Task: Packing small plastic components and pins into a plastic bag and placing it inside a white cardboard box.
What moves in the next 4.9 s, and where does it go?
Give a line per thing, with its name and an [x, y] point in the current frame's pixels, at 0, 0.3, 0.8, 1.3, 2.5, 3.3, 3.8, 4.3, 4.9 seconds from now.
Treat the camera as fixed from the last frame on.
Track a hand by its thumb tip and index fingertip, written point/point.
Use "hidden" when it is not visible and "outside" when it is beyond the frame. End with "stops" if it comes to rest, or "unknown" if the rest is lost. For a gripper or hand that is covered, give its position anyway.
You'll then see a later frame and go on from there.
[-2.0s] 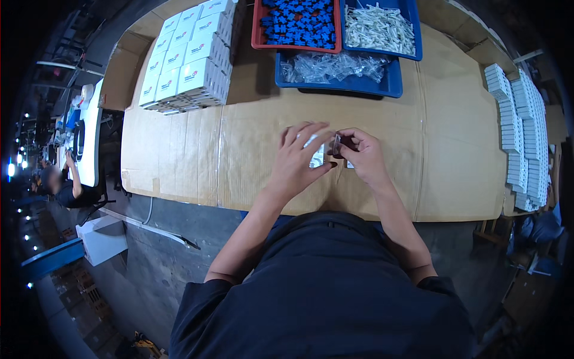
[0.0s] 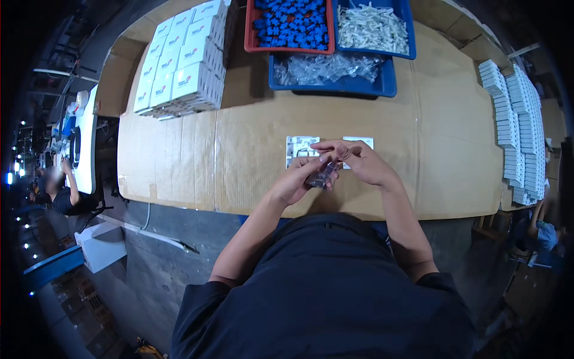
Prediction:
small clear plastic bag: [320, 175] [316, 170] [317, 174] [326, 178] [319, 153] [320, 158] [320, 162] [321, 159] [320, 167]
small metal screw: hidden hidden hidden hidden [409, 15] [328, 141] hidden hidden hidden
left hand: [322, 155]/[334, 164] [314, 151]/[331, 163] [311, 154]/[331, 171] [321, 160]/[335, 174] [311, 133]/[333, 149] [313, 135]/[337, 151] [316, 140]/[335, 153] [319, 143]/[331, 150] [313, 149]/[334, 162]
right hand: [334, 146]/[318, 148] [358, 101]/[356, 103] [391, 25]/[390, 22] [390, 15]/[390, 13] [422, 15]/[411, 6] [336, 140]/[334, 134] [324, 144]/[311, 145] [315, 150]/[306, 156] [392, 29]/[390, 25]

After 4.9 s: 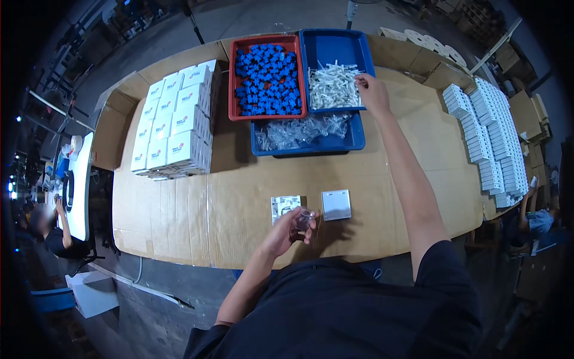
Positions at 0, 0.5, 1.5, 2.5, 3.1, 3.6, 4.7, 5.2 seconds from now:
small clear plastic bag: [302, 222] [305, 224] [316, 218] [299, 211] [296, 215] [297, 213] [305, 218] [304, 215]
white plastic pin: hidden hidden [388, 92] [303, 203] hidden hidden hidden hidden
left hand: [294, 206]/[314, 215] [302, 209]/[318, 218] [310, 204]/[329, 214] [291, 196]/[313, 201] [291, 199]/[306, 203] [294, 198]/[307, 200] [297, 207]/[314, 209] [296, 203]/[314, 206]
right hand: [355, 83]/[353, 80] [358, 66]/[354, 67] [395, 101]/[383, 90] [310, 201]/[307, 196] [298, 208]/[296, 213] [297, 204]/[291, 207] [354, 67]/[351, 65] [353, 66]/[351, 65]

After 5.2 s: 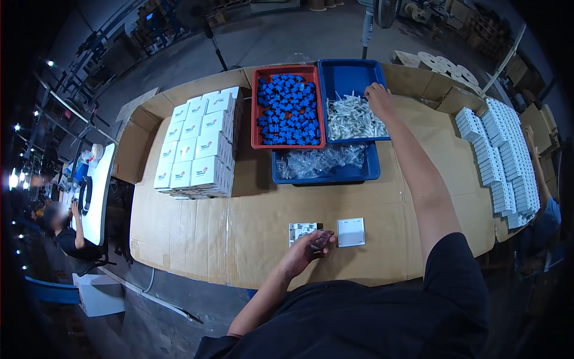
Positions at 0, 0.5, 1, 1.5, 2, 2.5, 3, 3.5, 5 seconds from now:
small metal screw: hidden [366, 110] [343, 172] [318, 233] hidden hidden hidden hidden hidden
right hand: [367, 96]/[366, 95] [372, 113]/[367, 105] [349, 170]/[346, 161] [326, 231]/[322, 227] [324, 238]/[317, 237] [317, 231]/[312, 230] [316, 235]/[314, 233] [314, 236]/[307, 231] [359, 98]/[357, 93]

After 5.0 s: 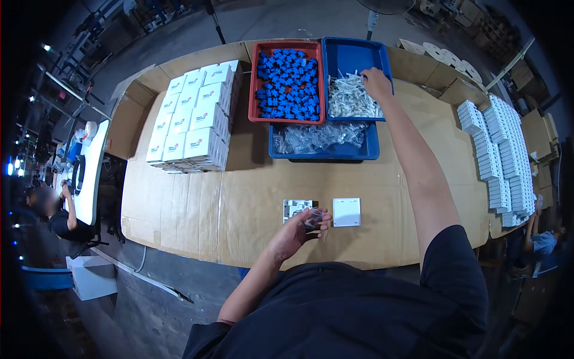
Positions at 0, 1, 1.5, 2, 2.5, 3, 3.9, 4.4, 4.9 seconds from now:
white plastic pin: hidden [391, 113] [318, 196] hidden hidden hidden hidden hidden hidden
thin translucent plastic sleeve: hidden hidden hidden hidden hidden hidden hidden [366, 99] [406, 137]
left hand: [303, 209]/[324, 211] [311, 204]/[330, 199] [302, 198]/[324, 196] [304, 200]/[321, 201] [304, 199]/[321, 199] [302, 201]/[320, 200] [299, 209]/[313, 208] [296, 206]/[313, 205] [300, 203]/[318, 202]
right hand: [363, 78]/[361, 73] [399, 118]/[392, 103] [325, 193]/[322, 188] [318, 207]/[310, 207] [313, 204]/[308, 209] [316, 194]/[311, 195] [343, 78]/[346, 77] [367, 102]/[361, 104] [410, 151]/[399, 151]

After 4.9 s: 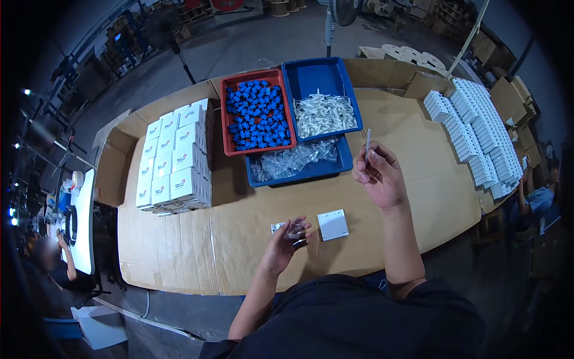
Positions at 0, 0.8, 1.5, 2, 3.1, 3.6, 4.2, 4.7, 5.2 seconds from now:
small clear plastic bag: [295, 232] [289, 228] [291, 231] [294, 230] [290, 223] [288, 222] [292, 224] stops
thin translucent plastic sleeve: [368, 140] [300, 211] hidden hidden hidden hidden hidden hidden hidden
left hand: [286, 223]/[303, 219] [280, 218]/[299, 214] [282, 220]/[298, 221] [288, 223]/[303, 220] [284, 223]/[285, 220] [279, 221]/[279, 218] [283, 223]/[283, 219] stops
right hand: [374, 153]/[364, 155] [314, 207]/[311, 203] [296, 222]/[293, 220] [299, 226]/[298, 224] [296, 220]/[292, 207] unknown

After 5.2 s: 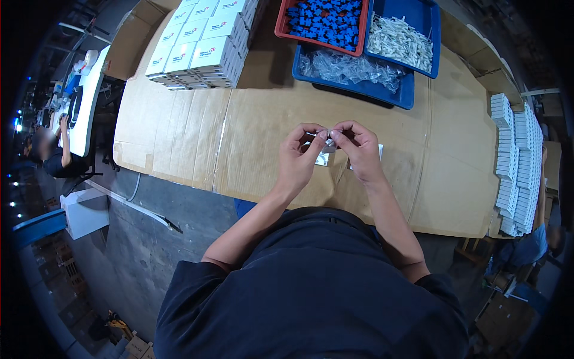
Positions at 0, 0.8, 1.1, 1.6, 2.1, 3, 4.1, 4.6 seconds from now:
left hand: [323, 135]/[324, 130] [324, 136]/[324, 132] [325, 137]/[327, 135] [315, 127]/[322, 126] [317, 133]/[320, 130] [318, 137]/[317, 123] [325, 143]/[321, 125] [321, 139]/[320, 127]
right hand: [334, 135]/[332, 131] [333, 138]/[330, 134] [335, 139]/[333, 134] [334, 134]/[332, 130] [348, 144]/[343, 137] [334, 146]/[334, 125] [335, 142]/[336, 123] [340, 139]/[339, 123]

